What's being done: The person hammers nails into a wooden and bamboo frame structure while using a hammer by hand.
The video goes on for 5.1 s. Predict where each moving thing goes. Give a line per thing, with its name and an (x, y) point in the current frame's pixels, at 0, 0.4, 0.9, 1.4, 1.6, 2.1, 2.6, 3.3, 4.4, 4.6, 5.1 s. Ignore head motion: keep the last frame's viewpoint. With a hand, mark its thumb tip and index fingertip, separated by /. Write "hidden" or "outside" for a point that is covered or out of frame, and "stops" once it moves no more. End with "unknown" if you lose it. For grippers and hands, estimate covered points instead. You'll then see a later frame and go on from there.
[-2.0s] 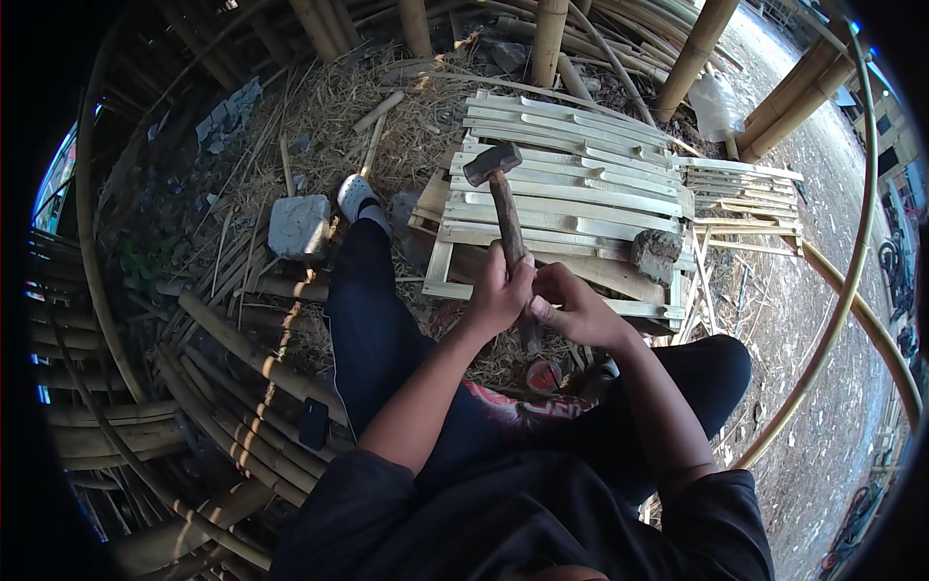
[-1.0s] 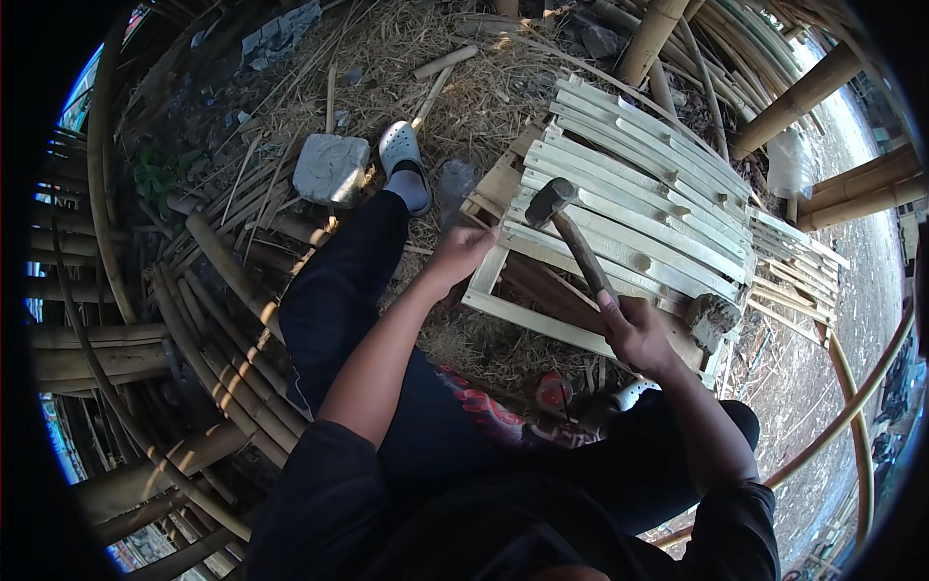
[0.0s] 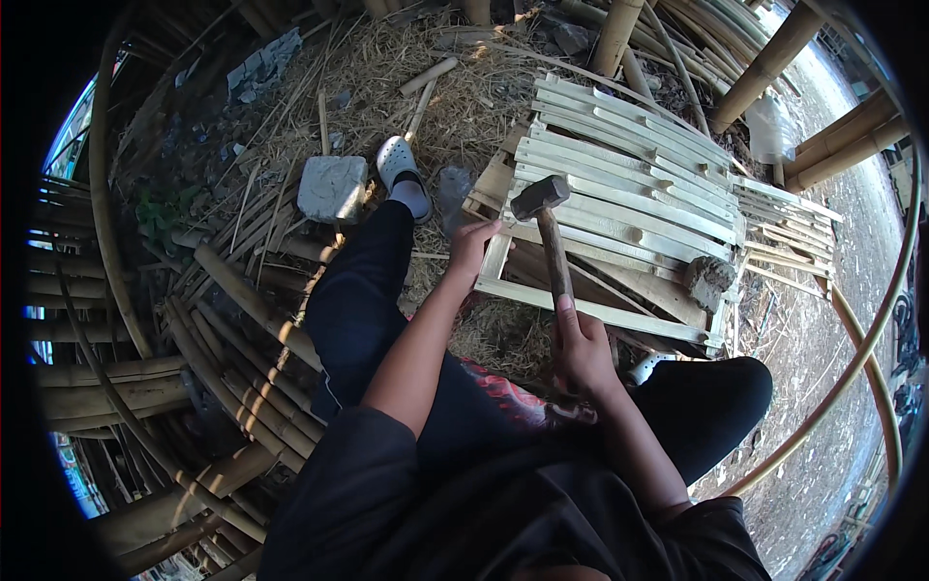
wooden-handled hammer: (555, 250) (538, 259) (575, 254) (556, 253) (549, 263) (546, 257) (548, 253) (547, 256) (544, 259) (581, 252) (550, 258)
left hand: (495, 220)/(507, 229) (515, 306)/(515, 290) (483, 269)/(488, 253) (490, 283)/(492, 248) (481, 240)/(485, 230) (500, 225)/(500, 232) stops

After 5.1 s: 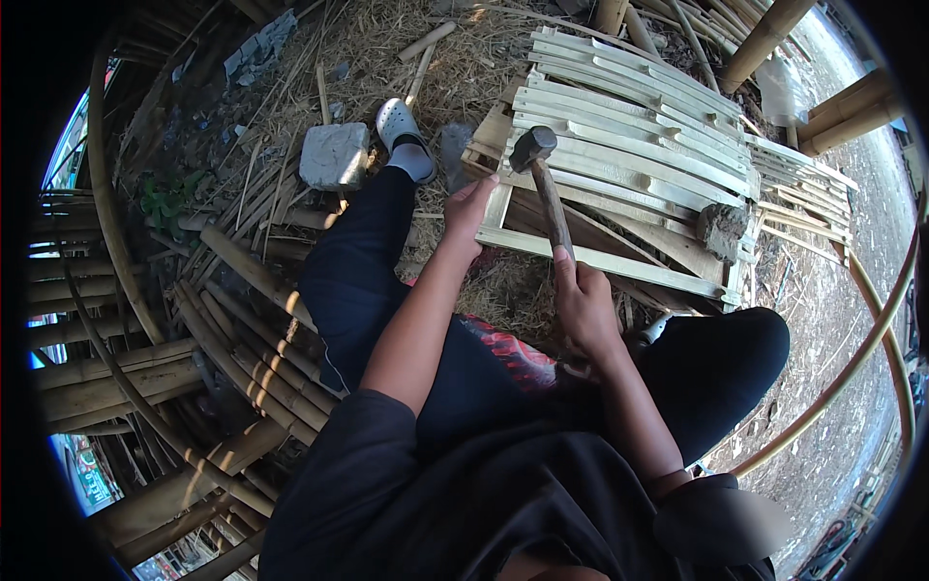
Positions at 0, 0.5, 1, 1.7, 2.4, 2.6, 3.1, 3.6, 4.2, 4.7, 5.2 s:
wooden-handled hammer: (552, 203) (554, 203) (564, 190) (573, 195) (547, 209) (546, 208) (561, 201) (544, 209) (531, 207) (545, 205) (548, 204)

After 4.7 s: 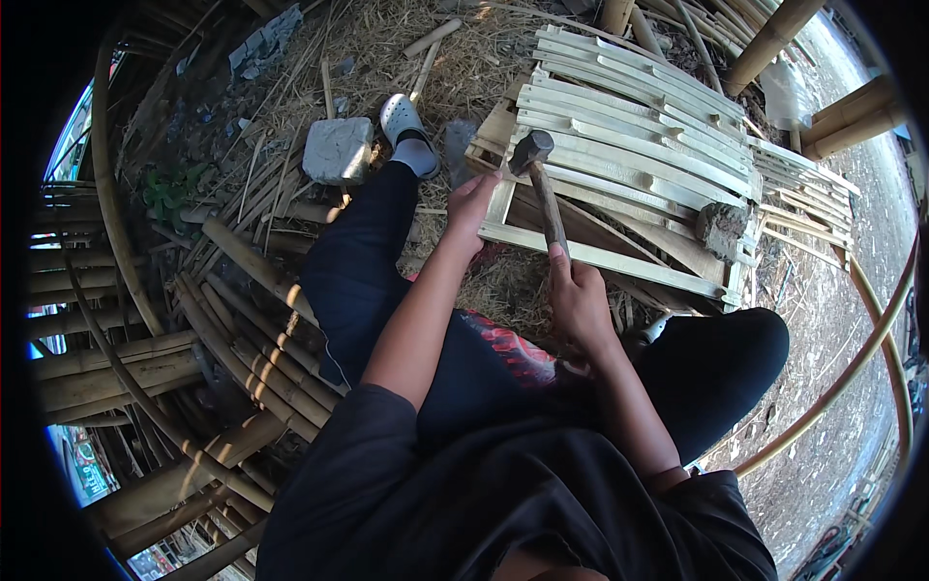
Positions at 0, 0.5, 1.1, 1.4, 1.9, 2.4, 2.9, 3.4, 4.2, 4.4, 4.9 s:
wooden-handled hammer: (547, 202) (550, 202) (571, 190) (556, 199) (554, 201) (580, 181) (549, 200) (560, 204) (545, 202) stops
right hand: (555, 248)/(556, 288) (557, 248)/(558, 287) (571, 238)/(567, 282) (565, 245)/(564, 288) (565, 245)/(566, 287) (578, 235)/(571, 280) (557, 249)/(558, 285) (562, 256)/(561, 290) (556, 248)/(558, 287) stops

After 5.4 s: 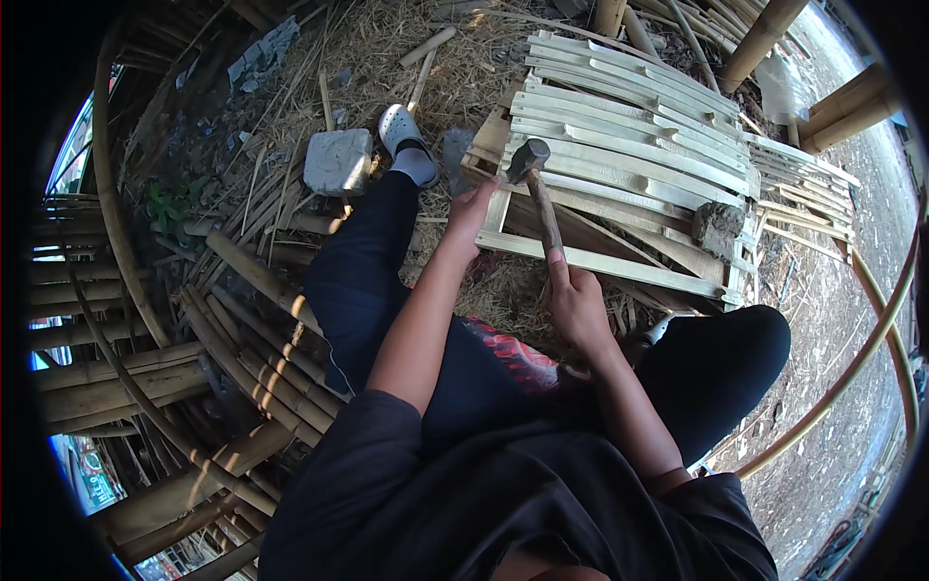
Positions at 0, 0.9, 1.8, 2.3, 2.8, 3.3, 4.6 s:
wooden-handled hammer: (544, 209) (569, 193) (565, 178) (558, 190) (547, 209) (559, 205) (523, 203)
right hand: (555, 252)/(553, 294) (575, 241)/(574, 290) (574, 243)/(564, 286) (570, 242)/(562, 289) (562, 249)/(562, 292) (564, 249)/(562, 287) (546, 256)/(548, 293)

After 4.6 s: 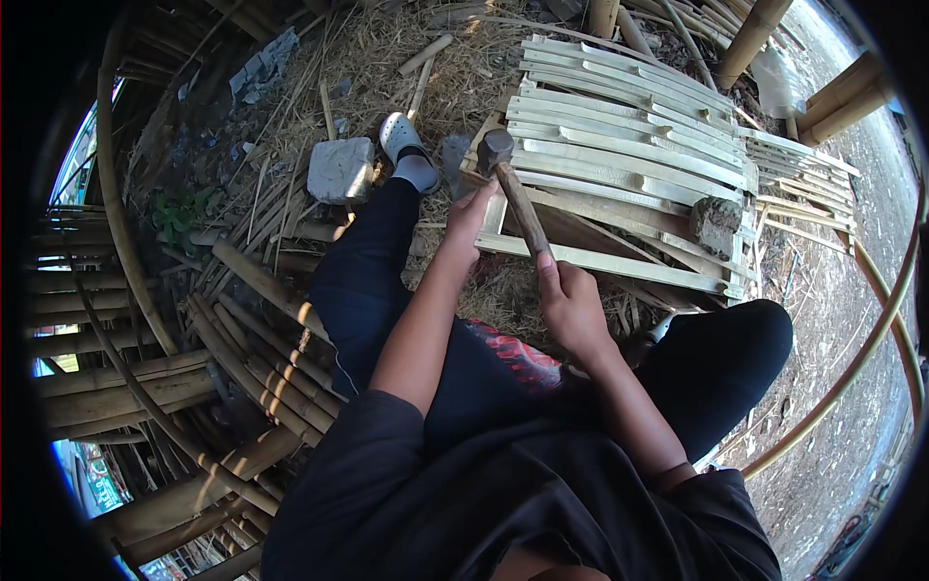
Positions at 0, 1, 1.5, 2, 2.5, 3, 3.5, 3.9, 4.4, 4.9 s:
wooden-handled hammer: (520, 205) (581, 198) (550, 211) (599, 196) (683, 198) (698, 211) (711, 216) (696, 214) (681, 205) (658, 172)
rough gray-brown stone: (714, 225) (714, 225) (714, 225) (714, 225) (717, 230) (731, 188) (718, 167) stops
thin bamboo slat: (611, 234) (611, 234) (611, 234) (611, 234) (611, 234) (611, 234) (614, 238) (616, 213) stops
left hand: (493, 185)/(498, 192) (496, 184)/(502, 194) (498, 186)/(501, 184) (534, 189)/(532, 171) (703, 228)/(701, 200) (720, 184)/(713, 161) (703, 243)/(710, 228) (690, 240)/(696, 231) (632, 228)/(642, 217) (484, 198)/(478, 177)
right hand: (543, 256)/(547, 293) (572, 258)/(568, 293) (565, 253)/(569, 287) (607, 247)/(600, 287) (675, 256)/(648, 292) (693, 267)/(659, 306) (704, 269)/(668, 308) (695, 266)/(657, 303) (674, 261)/(642, 300) (666, 226)/(662, 277)

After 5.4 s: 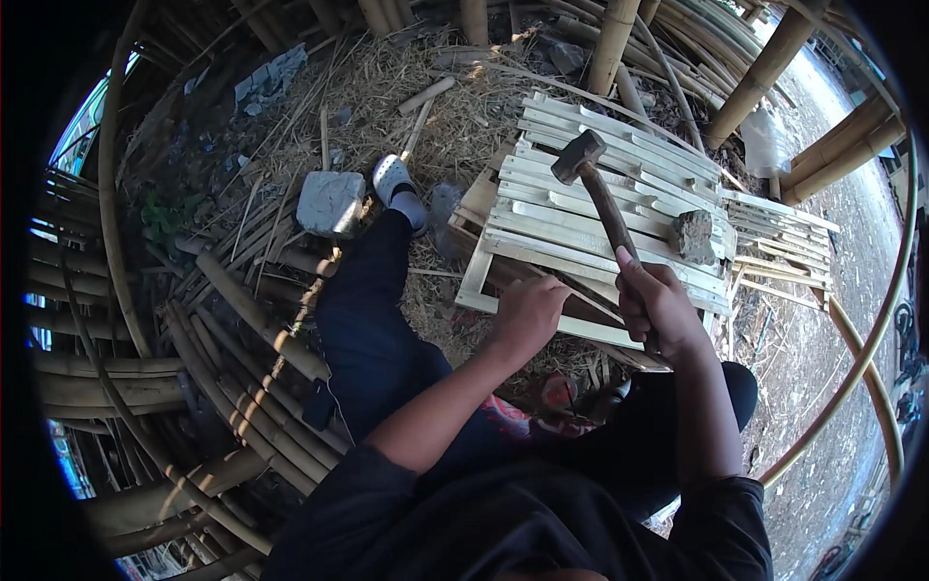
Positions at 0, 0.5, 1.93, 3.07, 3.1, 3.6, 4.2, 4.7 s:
wooden-handled hammer: (607, 208) (618, 234) (531, 262) (528, 240) (532, 244) (537, 282) (576, 271) (593, 270)
left hand: (561, 298)/(565, 289) (553, 274)/(556, 270) (483, 240)/(488, 259) (481, 242)/(488, 252) (481, 241)/(488, 251) (468, 235)/(471, 237) (568, 279)/(567, 269) (569, 290)/(571, 271)
right hand: (625, 249)/(635, 292) (632, 271)/(642, 317) (556, 304)/(568, 346) (547, 291)/(554, 329) (547, 295)/(553, 333) (546, 323)/(543, 364) (577, 327)/(567, 364) (590, 321)/(576, 360)

